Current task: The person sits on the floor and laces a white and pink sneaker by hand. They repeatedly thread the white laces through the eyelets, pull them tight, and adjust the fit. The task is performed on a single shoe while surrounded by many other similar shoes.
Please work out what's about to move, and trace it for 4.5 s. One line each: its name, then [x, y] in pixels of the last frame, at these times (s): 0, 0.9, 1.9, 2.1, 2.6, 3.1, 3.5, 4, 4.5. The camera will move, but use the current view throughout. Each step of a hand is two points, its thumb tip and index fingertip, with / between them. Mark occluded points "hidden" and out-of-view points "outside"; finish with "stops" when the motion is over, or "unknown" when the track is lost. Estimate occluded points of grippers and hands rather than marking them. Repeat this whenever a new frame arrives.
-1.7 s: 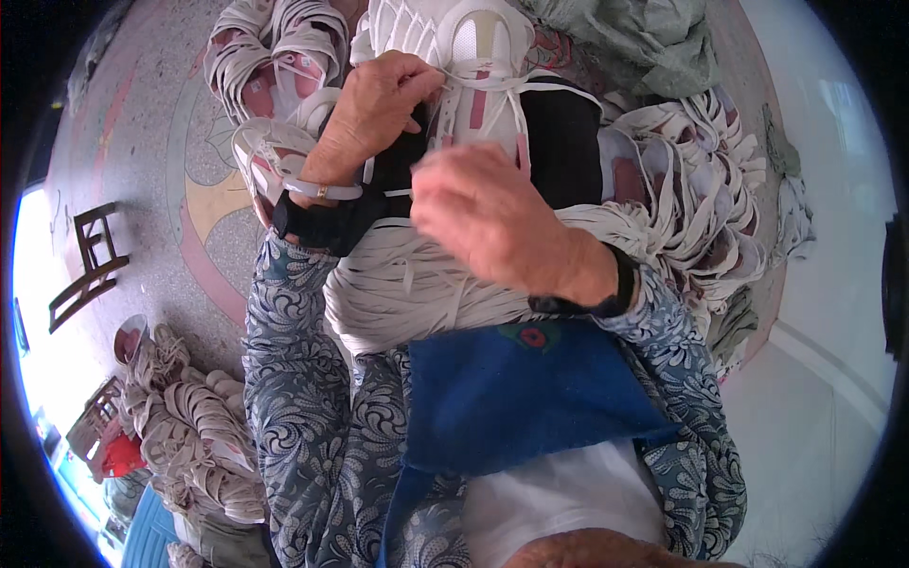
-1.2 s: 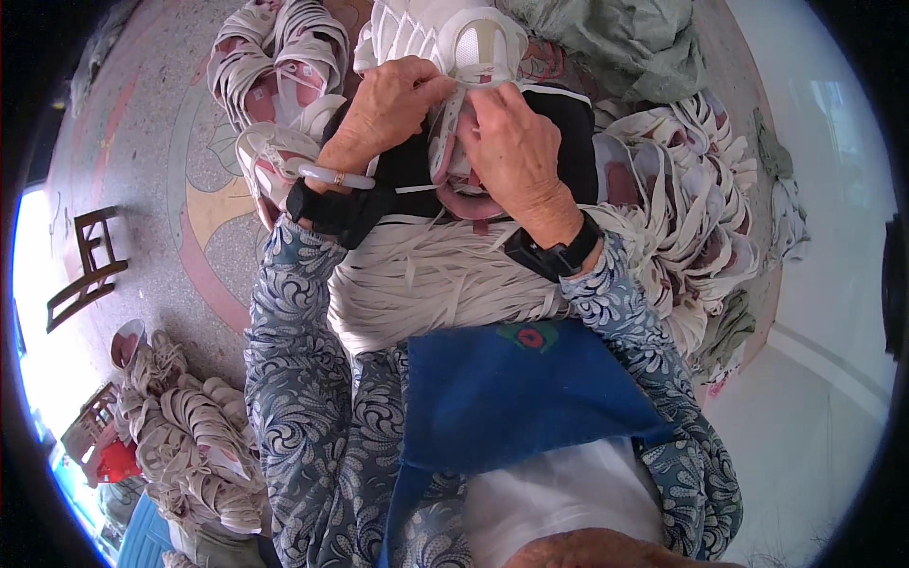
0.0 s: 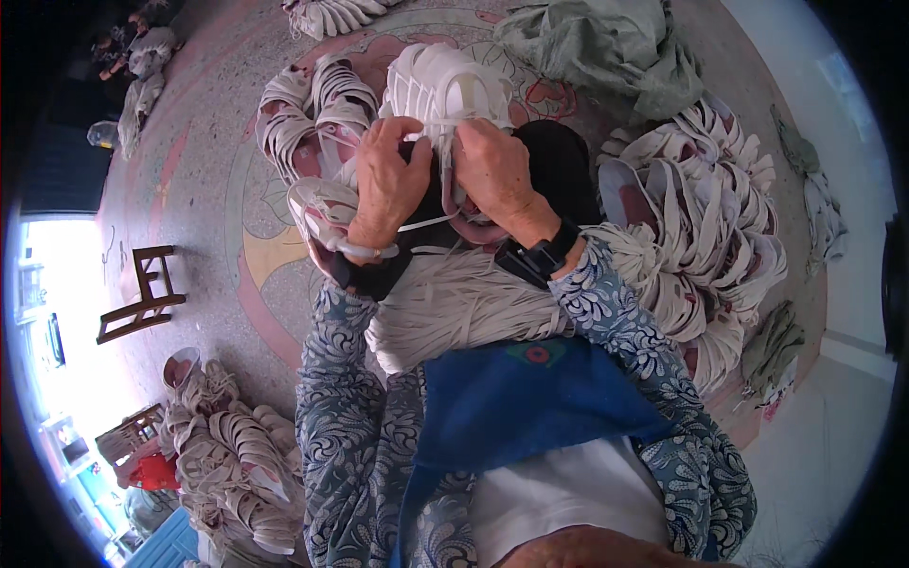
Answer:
white and pink sneaker: [466, 142] [498, 162] [480, 165] [482, 160] [482, 160] [479, 157] [483, 159] [477, 155] [484, 161]
white flat shoelace: [446, 125] [535, 165] [519, 170] [498, 189] [479, 166] [476, 146] [462, 147] [465, 150] [509, 158]
left hand: [427, 138]/[420, 133] [628, 394]/[633, 384] [448, 137]/[443, 141] [430, 139]/[426, 141] [475, 195]/[485, 207] [481, 216]/[489, 240] [368, 173]/[383, 207] [439, 209]/[451, 242] [587, 278]/[574, 311]
right hand: [459, 146]/[465, 145] [546, 182]/[519, 196] [625, 293]/[608, 307] [530, 336]/[532, 331] [514, 178]/[507, 170] [489, 135]/[491, 127] [512, 148]/[516, 143] [502, 184]/[500, 143] [506, 190]/[492, 193]

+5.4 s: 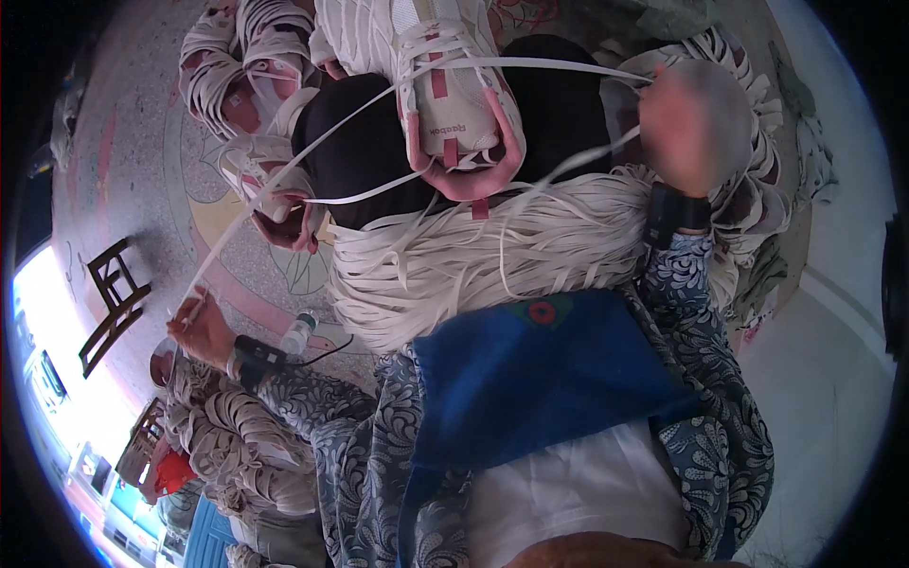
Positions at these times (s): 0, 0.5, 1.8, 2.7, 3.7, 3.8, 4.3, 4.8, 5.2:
left hand: [166, 324]/[174, 326] [165, 332]/[168, 319] [292, 115]/[287, 99] [378, 144]/[396, 127] [377, 76]/[388, 64] [380, 76]/[392, 63] [384, 76]/[394, 66] [390, 77]/[381, 69] [393, 79]/[376, 69]
right hand: [666, 71]/[651, 64] [616, 50]/[600, 35] [622, 112]/[605, 99] [579, 107]/[584, 101] [510, 46]/[527, 51] [515, 66]/[526, 68] [508, 68]/[516, 62] [497, 52]/[512, 61] [491, 96]/[516, 61]

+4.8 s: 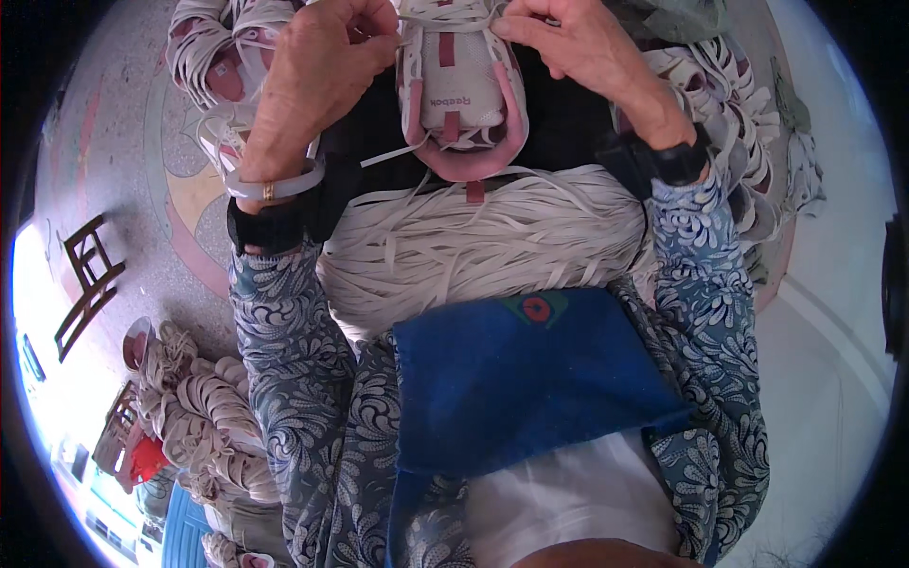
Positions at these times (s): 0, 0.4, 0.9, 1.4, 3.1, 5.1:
white flat shoelace: [446, 20] [447, 17] [456, 14] [456, 9] [500, 61] [455, 24]
left hand: [389, 41]/[381, 33] [392, 45]/[375, 34] [415, 56]/[407, 29] [422, 38]/[431, 20] [462, 171]/[463, 186] [467, 92]/[468, 99]
right hand: [509, 25]/[524, 36] [498, 70]/[528, 37] [508, 49]/[507, 37] [476, 45]/[486, 32] [510, 151]/[484, 170] [520, 58]/[504, 16]

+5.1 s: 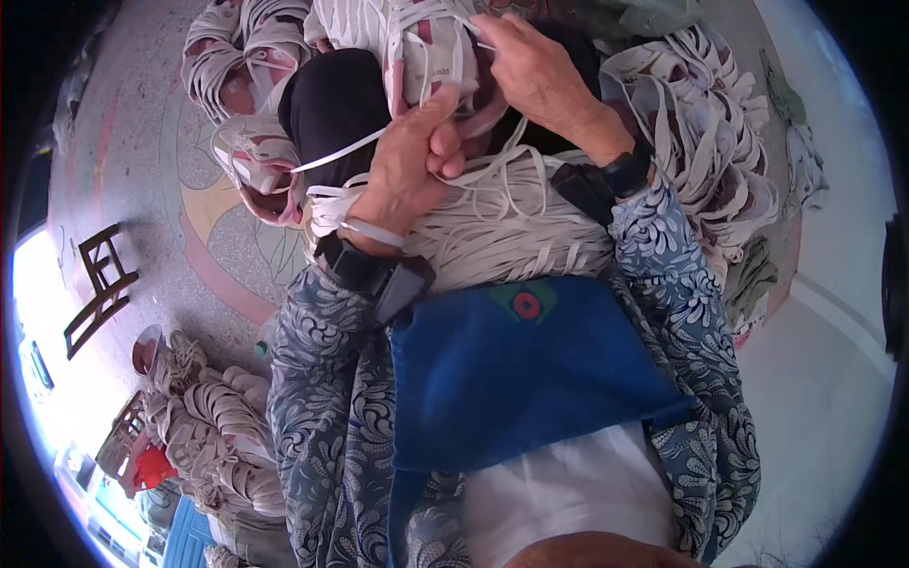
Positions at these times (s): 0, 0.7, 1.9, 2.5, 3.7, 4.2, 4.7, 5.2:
white flat shoelace: [433, 35] [427, 40] [410, 40] [444, 57] [427, 46] stops
left hand: [446, 93]/[448, 101] [466, 119]/[488, 128] [246, 172]/[298, 193] [156, 293]/[156, 293] [365, 82]/[361, 82] [314, 52]/[318, 45] [358, 88]/[357, 83] [367, 66]/[366, 63]
right hand: [495, 62]/[476, 25] [495, 88]/[473, 40] [505, 49]/[485, 71] [658, 36]/[643, 30] [538, 155]/[536, 148] [550, 93]/[538, 76] [499, 66]/[498, 56] [491, 3]/[500, 5]

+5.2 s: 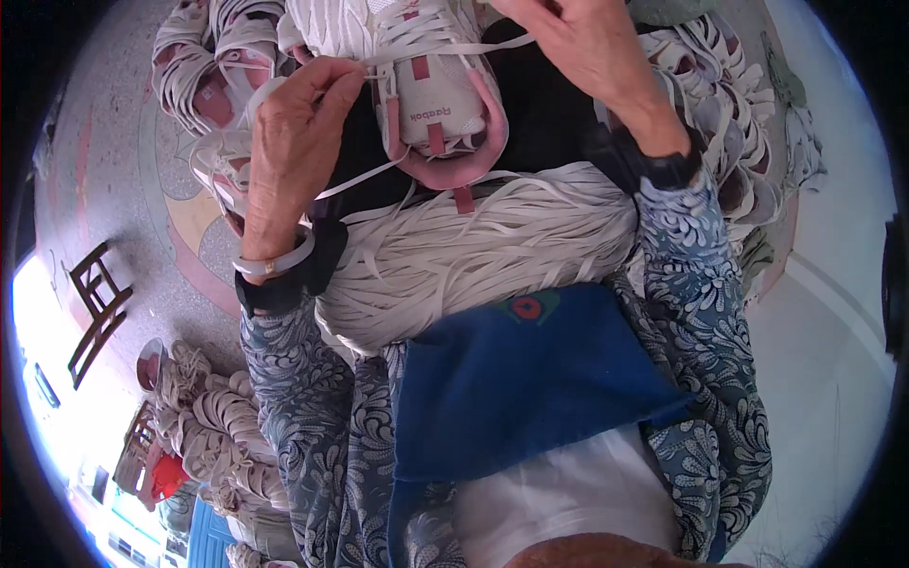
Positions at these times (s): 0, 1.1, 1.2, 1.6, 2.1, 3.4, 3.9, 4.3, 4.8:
white flat shoelace: [423, 47] [418, 44] [417, 47] [423, 40] [417, 34] [487, 64] [514, 96] [533, 104] [470, 48]
left hand: [355, 75]/[353, 69] [368, 69]/[362, 69] [368, 72]/[356, 68] [384, 96]/[376, 54] [374, 85]/[387, 61] [411, 114]/[414, 89] [391, 83]/[386, 67] [391, 74]/[385, 63] [400, 79]/[403, 67]
right hand: [503, 2]/[512, 2] [472, 44]/[496, 29] [465, 66]/[494, 29] [483, 67]/[477, 40] [477, 82]/[461, 50] [693, 383]/[688, 413] [697, 455]/[736, 493] [711, 450]/[756, 489] [561, 69]/[545, 40]

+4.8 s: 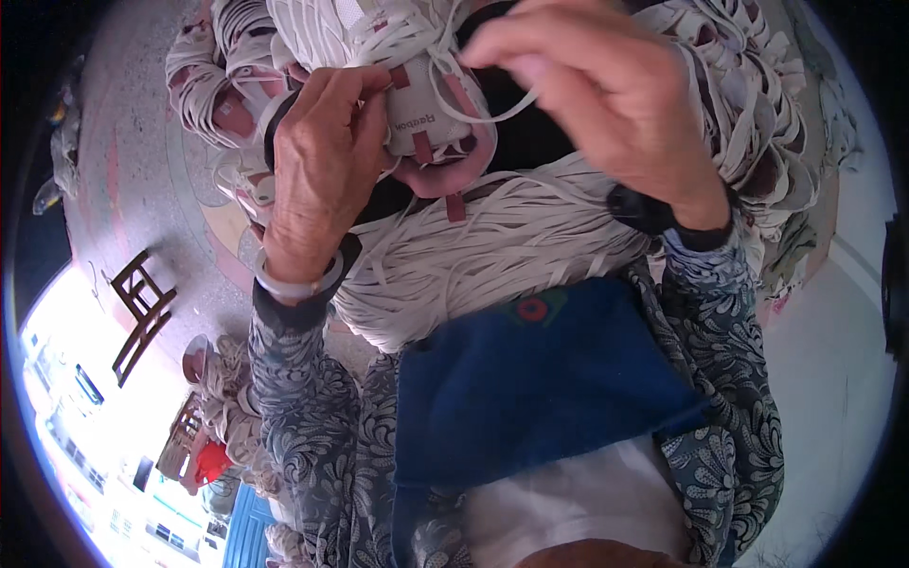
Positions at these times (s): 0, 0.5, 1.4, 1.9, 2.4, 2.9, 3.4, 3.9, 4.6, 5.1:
white flat shoelace: [429, 57] [393, 48] [403, 79] [376, 79] [422, 82] [417, 67] [404, 67] [399, 70] [407, 72] [416, 75]
left hand: [377, 95]/[377, 83] [386, 85]/[373, 78] [731, 384]/[742, 372] [732, 438]/[728, 420] [516, 259]/[543, 208] [367, 93]/[354, 82] [370, 79]/[369, 77] [344, 81]/[364, 90] [365, 82]/[367, 86] [380, 107]/[369, 98]
right hand: [517, 65]/[491, 37] [438, 89]/[447, 75] [654, 34]/[597, 0] [429, 99]/[457, 86] [695, 247]/[702, 236] [485, 88]/[493, 72] [443, 84]/[436, 65] [441, 97]/[446, 72] [461, 84]/[465, 76] [498, 88]/[500, 74]

